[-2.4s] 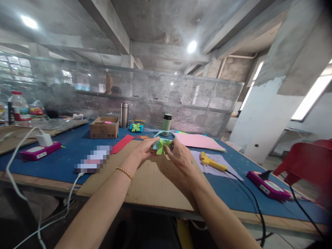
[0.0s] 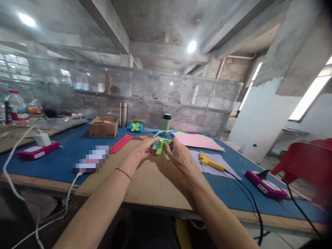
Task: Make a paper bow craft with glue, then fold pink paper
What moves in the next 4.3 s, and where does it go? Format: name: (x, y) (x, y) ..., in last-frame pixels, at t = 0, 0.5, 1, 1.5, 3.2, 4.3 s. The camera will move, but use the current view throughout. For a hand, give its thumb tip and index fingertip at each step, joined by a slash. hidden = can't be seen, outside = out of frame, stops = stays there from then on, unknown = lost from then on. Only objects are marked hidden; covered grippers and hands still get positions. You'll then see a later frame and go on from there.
right hand: (167, 144)/(171, 146) (166, 144)/(171, 146) (167, 144)/(171, 145) (167, 144)/(171, 145) (173, 139)/(171, 144) (169, 141)/(170, 144)

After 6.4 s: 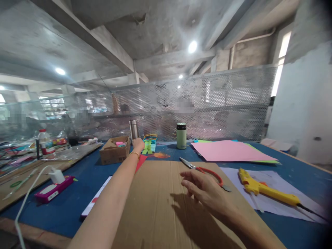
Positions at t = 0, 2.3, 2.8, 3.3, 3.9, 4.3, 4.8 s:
pink paper sheet: (229, 151) (199, 151) (173, 201) (174, 207) (182, 216) (183, 225) (186, 224)
left hand: (148, 136)/(147, 136) (177, 155)/(179, 162) (148, 191)/(150, 184) (144, 201)/(132, 176) outside outside outside
right hand: (182, 180)/(179, 178) (196, 170)/(195, 173) outside outside/(184, 215) outside/(191, 236) outside outside

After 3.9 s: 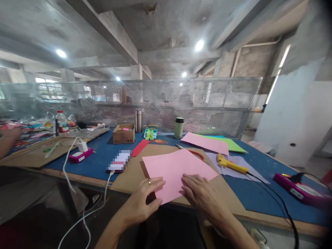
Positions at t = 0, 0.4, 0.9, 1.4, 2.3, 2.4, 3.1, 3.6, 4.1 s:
pink paper sheet: (176, 171) (180, 176) (181, 174) (182, 172) (181, 172) (182, 171) (181, 170) (194, 179) (177, 174)
left hand: (157, 200)/(166, 182) (153, 199)/(163, 190) (151, 190)/(163, 188) (151, 188)/(164, 187) (154, 186)/(164, 186) (153, 186)/(164, 186) (152, 176)/(160, 177) (156, 182)/(166, 166) (177, 186)/(171, 197)
right hand: (183, 186)/(180, 182) (186, 191)/(184, 188) (186, 190)/(183, 186) (187, 189)/(183, 183) (184, 195)/(182, 182) (185, 195)/(182, 182) (211, 189)/(199, 180) (219, 204)/(209, 202) (206, 189)/(201, 177)

